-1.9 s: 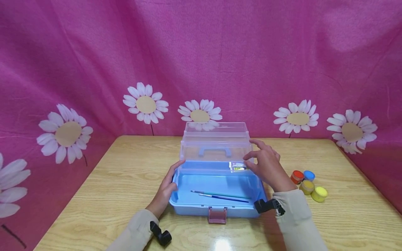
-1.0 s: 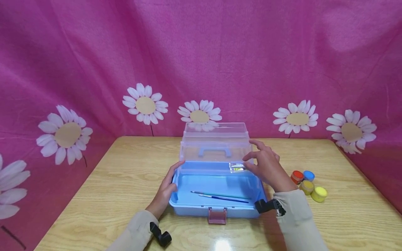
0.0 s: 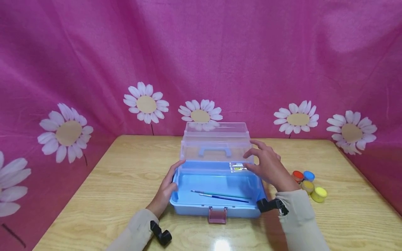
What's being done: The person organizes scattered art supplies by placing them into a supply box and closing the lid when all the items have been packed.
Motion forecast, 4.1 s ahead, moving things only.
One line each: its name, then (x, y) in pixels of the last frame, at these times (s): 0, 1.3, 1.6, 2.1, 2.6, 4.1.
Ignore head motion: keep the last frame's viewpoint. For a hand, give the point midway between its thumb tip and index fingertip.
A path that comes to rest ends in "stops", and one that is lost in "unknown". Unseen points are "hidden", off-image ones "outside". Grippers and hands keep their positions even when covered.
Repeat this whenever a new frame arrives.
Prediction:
right hand: (244, 160) (260, 153) (261, 153) (268, 153) (281, 154) (295, 169)

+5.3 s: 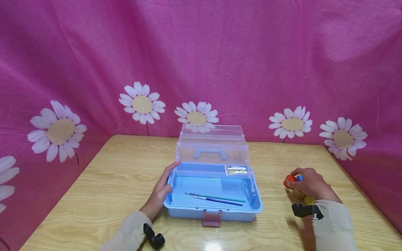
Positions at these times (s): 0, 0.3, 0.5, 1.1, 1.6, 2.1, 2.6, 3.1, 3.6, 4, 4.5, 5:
small paint jar with red lid: (290, 181) (289, 181) (289, 181) (289, 181) (289, 180) (288, 179) (286, 176) (282, 173) (281, 169) (279, 163) (278, 158) (274, 154)
right hand: (288, 178) (288, 178) (287, 179) (287, 179) (287, 178) (286, 176) (284, 174) (280, 171) (279, 167) (277, 162) (278, 157) (274, 153)

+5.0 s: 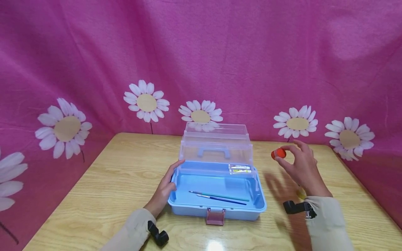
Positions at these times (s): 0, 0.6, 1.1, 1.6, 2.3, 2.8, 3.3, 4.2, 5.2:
small paint jar with red lid: (279, 154) (274, 147) (267, 141) (260, 136) (250, 136) (247, 139) (245, 141) stops
right hand: (278, 153) (274, 146) (267, 140) (261, 135) (251, 135) (248, 137) (246, 139) stops

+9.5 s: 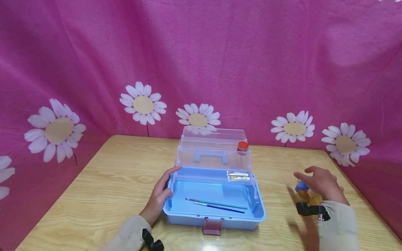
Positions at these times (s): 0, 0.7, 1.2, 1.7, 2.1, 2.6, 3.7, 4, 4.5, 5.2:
small paint jar with blue lid: (302, 187) (302, 187) (302, 187) (301, 187) (301, 187) (300, 186) (298, 175) (295, 171) (291, 164) (287, 158)
right hand: (299, 170) (300, 180) (300, 185) (300, 185) (299, 186) (298, 186) (296, 173) (295, 170) (289, 163) (286, 155)

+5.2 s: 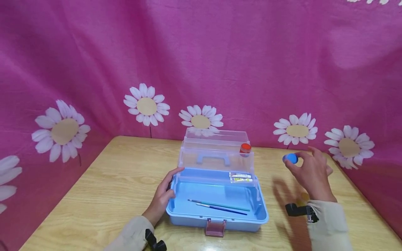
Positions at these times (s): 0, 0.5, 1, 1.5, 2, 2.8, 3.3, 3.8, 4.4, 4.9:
small paint jar with blue lid: (290, 160) (283, 153) (277, 148) (268, 144) (255, 140) (236, 143) (231, 146) (230, 147) stops
right hand: (289, 157) (282, 151) (276, 148) (267, 143) (255, 139) (237, 141) (230, 146) stops

